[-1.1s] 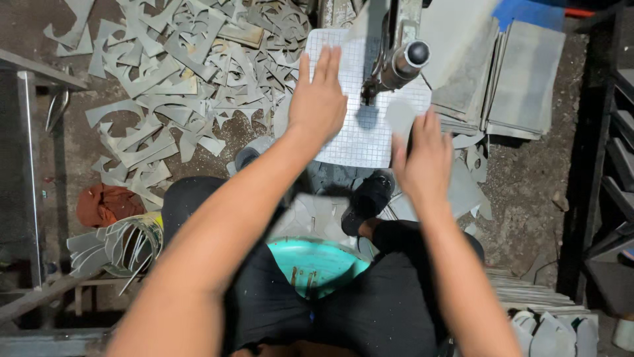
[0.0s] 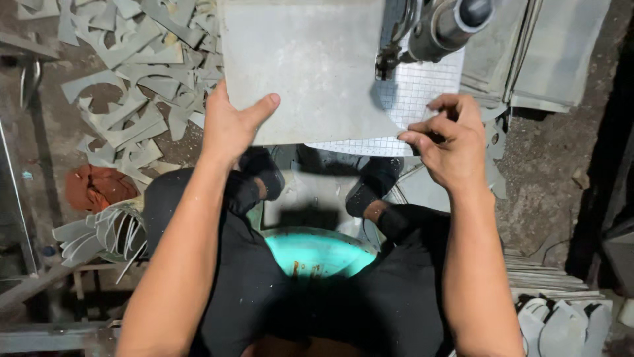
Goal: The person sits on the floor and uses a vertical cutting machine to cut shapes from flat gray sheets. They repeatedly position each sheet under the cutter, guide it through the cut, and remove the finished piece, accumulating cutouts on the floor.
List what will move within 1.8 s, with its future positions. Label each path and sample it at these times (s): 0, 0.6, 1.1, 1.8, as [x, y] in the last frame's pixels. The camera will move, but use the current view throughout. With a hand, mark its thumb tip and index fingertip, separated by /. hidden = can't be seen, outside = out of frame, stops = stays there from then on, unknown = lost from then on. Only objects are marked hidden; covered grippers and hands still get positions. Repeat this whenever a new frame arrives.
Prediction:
large flat gray sheet: [302, 71] [310, 71] [312, 64] [312, 49]
left hand: [274, 100]/[257, 81] [280, 77]/[260, 51] [283, 55]/[268, 30] [281, 38]/[265, 16]
right hand: [402, 137]/[412, 124] [407, 130]/[419, 123] [411, 124]/[419, 124] [416, 107]/[422, 101]

